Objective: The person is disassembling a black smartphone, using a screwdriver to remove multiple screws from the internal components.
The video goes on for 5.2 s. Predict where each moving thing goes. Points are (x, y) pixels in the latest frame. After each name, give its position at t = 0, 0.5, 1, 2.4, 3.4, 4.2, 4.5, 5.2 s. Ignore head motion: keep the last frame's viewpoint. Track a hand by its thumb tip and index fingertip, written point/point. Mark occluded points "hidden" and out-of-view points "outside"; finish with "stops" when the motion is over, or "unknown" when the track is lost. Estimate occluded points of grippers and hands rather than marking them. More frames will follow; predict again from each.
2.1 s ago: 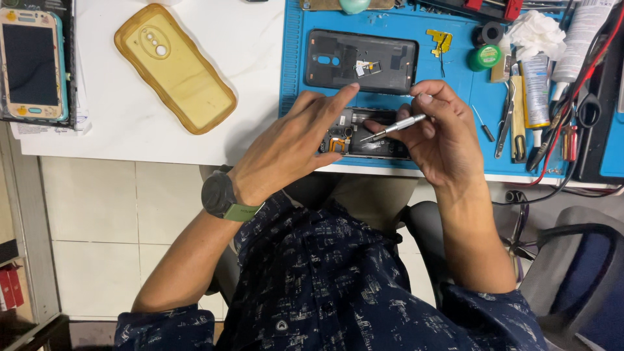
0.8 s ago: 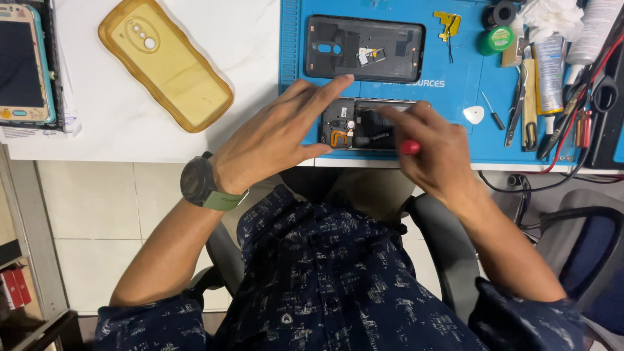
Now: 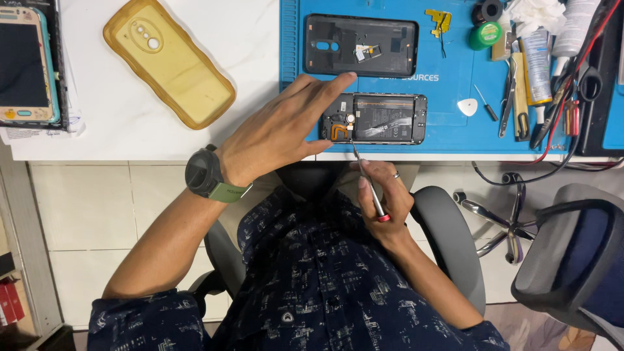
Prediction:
silver screwdriver with red cap: (370, 185) (388, 167) (383, 159) (397, 168) (359, 134) (357, 132) (393, 148) (436, 139)
black motherboard cover with orange flex cable: (338, 119) (338, 119) (338, 119) (336, 109) (334, 112) (333, 113) (336, 105) (362, 40)
left hand: (325, 148)/(350, 76) (326, 149)/(350, 78) (330, 144)/(351, 78) (346, 96)/(354, 85) (345, 97)/(353, 86) (345, 97)/(351, 87) (345, 92)/(351, 83) (371, 22)/(373, 5)
right hand: (364, 179)/(363, 168) (382, 161)/(373, 150) (383, 153)/(371, 145) (388, 157)/(380, 149) (348, 142)/(347, 144) (341, 146)/(342, 151) (369, 147)/(372, 145) (429, 133)/(433, 137)

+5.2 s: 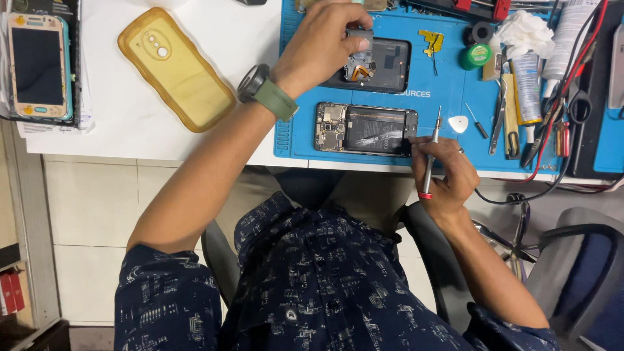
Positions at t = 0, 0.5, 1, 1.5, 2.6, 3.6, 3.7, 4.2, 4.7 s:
opened black smartphone: (366, 130) (366, 130) (371, 136) (358, 144) (369, 119) (372, 102) stops
silver screwdriver with red cap: (432, 154) (447, 131) (454, 116) (460, 102) stops
left hand: (367, 41)/(369, 26) (332, 156)/(325, 89) (337, 165)/(346, 101) (334, 131)/(343, 113) (359, 126)/(344, 60) (354, 74)/(342, 32) (354, 75)/(343, 32) (354, 75)/(347, 31) (339, 63)/(343, 31)
right hand: (417, 147)/(421, 151) (431, 123)/(440, 113) (404, 141)/(401, 94) (376, 147)/(391, 124) (387, 106)/(392, 93) (391, 98)/(399, 94) (390, 96)/(399, 92) (391, 106)/(402, 97) (393, 110)/(402, 100)

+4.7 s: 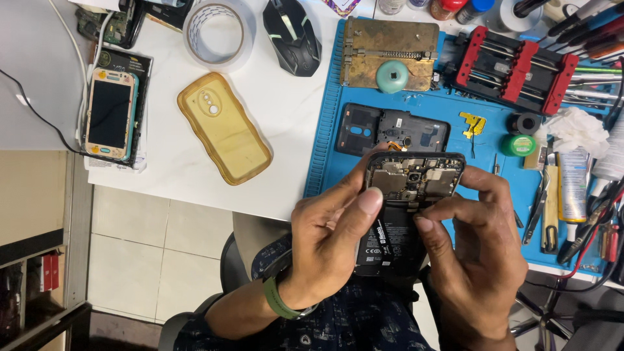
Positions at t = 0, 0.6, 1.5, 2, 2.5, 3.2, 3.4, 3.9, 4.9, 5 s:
opened black smartphone: (403, 210) (397, 218) (381, 226) (253, 247) (189, 178) (227, 168) (226, 166) (216, 169) stops
yellow wavy phone case: (224, 128) (224, 128) (224, 128) (224, 128) (267, 118) stops
curved black tweezers: (537, 207) (537, 207) (537, 207) (537, 207) (537, 207) (537, 207) (540, 199) (366, 193) (94, 183) (99, 187)
black USB cable: hidden hidden hidden hidden hidden hidden hidden hidden (142, 196) (183, 232)
left hand: (374, 194)/(382, 149) (379, 202)/(373, 155) (356, 221)/(352, 186) (218, 238)/(210, 203) (157, 160)/(156, 151) (200, 147)/(189, 166) (200, 142)/(188, 165) (259, 299)/(265, 290) (94, 178)/(100, 176) (101, 179)/(110, 184)
right hand: (423, 218)/(434, 212) (416, 227)/(432, 222) (404, 216)/(410, 194) (269, 221)/(267, 206) (265, 182)/(259, 164) (365, 220)/(357, 208) (526, 204)/(534, 206) (577, 206)/(565, 202) (135, 201)/(135, 199) (195, 234)/(195, 238)

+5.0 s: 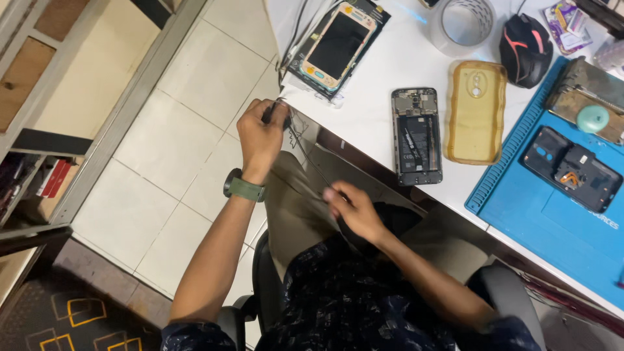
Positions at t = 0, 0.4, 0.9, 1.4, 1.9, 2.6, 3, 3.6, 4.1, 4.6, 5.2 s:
opened black smartphone: (417, 137) (417, 137) (417, 137) (425, 137) (436, 135) (431, 138) (427, 136) stops
curved black tweezers: (270, 110) (275, 111) (316, 130) (395, 106) (367, 110) (397, 111) (403, 102) (398, 109) stops
black USB cable: (314, 185) (399, 220) (397, 216) (394, 211) (401, 211) (401, 211) (390, 205) (390, 187) stops
left hand: (282, 104)/(285, 112) (283, 110)/(286, 118) (338, 122)/(329, 113) (425, 149)/(404, 73) (393, 91)/(396, 108) (428, 138)/(410, 85) (406, 99)/(405, 94) (400, 111)/(408, 112) (399, 113)/(405, 114) stops
right hand: (327, 191)/(322, 196) (469, 294)/(455, 276) (477, 231)/(477, 209) (418, 206)/(427, 208) (417, 203)/(426, 200) (419, 203)/(437, 180) (419, 202)/(424, 176) (423, 204)/(422, 175) (423, 205)/(422, 175) (420, 202)/(422, 175) (418, 198)/(419, 175)

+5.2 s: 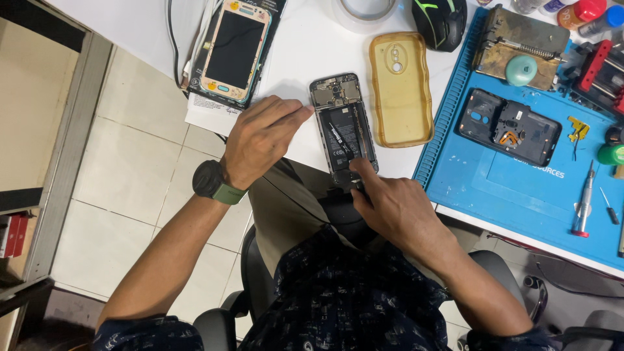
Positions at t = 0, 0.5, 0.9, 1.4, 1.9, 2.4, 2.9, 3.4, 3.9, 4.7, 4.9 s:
opened black smartphone: (343, 129) (344, 129) (343, 130) (343, 130) (343, 130) (343, 130) (339, 128) (315, 112) (304, 109) stops
yellow wavy phone case: (402, 90) (402, 90) (402, 90) (402, 90) (402, 90) (402, 90) (402, 90) (370, 110) (362, 115) stops
curved black tweezers: (310, 109) (310, 110) (310, 111) (310, 110) (310, 110) (309, 109) (296, 130) (290, 121) (277, 118) (282, 115) (282, 114)
black USB cable: (301, 205) (300, 205) (299, 206) (300, 206) (299, 206) (299, 205) (214, 151) stops
black LED computer mouse: (439, 20) (439, 20) (439, 20) (439, 20) (439, 20) (439, 20) (439, 20) (439, 20) outside outside outside
left hand: (305, 114)/(311, 114) (302, 116)/(312, 114) (300, 116)/(311, 114) (299, 116)/(312, 115) (298, 115)/(311, 114) (300, 116)/(312, 114) (307, 137)/(294, 115) (322, 139)/(282, 109) (303, 135)/(268, 107) (318, 144)/(269, 107) (317, 144)/(269, 106)
right hand: (357, 193)/(353, 168) (357, 192)/(353, 167) (356, 192)/(353, 170) (356, 195)/(352, 171) (355, 192)/(351, 170) (356, 192)/(351, 170) (360, 179)/(345, 158) (367, 175)/(352, 156) (413, 12)/outside outside outside

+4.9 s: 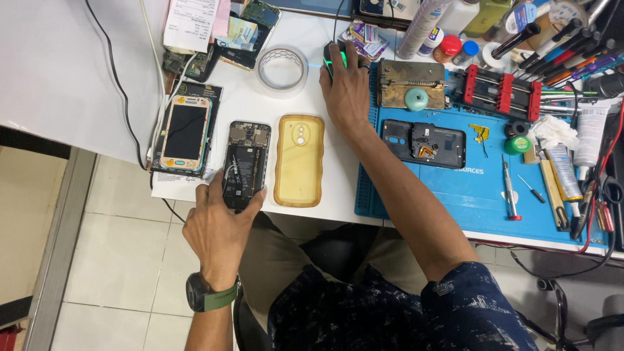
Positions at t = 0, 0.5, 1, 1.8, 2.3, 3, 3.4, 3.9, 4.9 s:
black LED computer mouse: (337, 60) (335, 60) (329, 62) (325, 72) (324, 72) (324, 73) (325, 72) (332, 68) (331, 69)
right hand: (325, 66)/(332, 46) (323, 70)/(332, 42) (318, 71)/(324, 46) (314, 83)/(319, 57) (314, 83)/(317, 57) (314, 84)/(320, 53) (315, 82)/(321, 56) (320, 75)/(326, 53) (313, 71)/(328, 47)

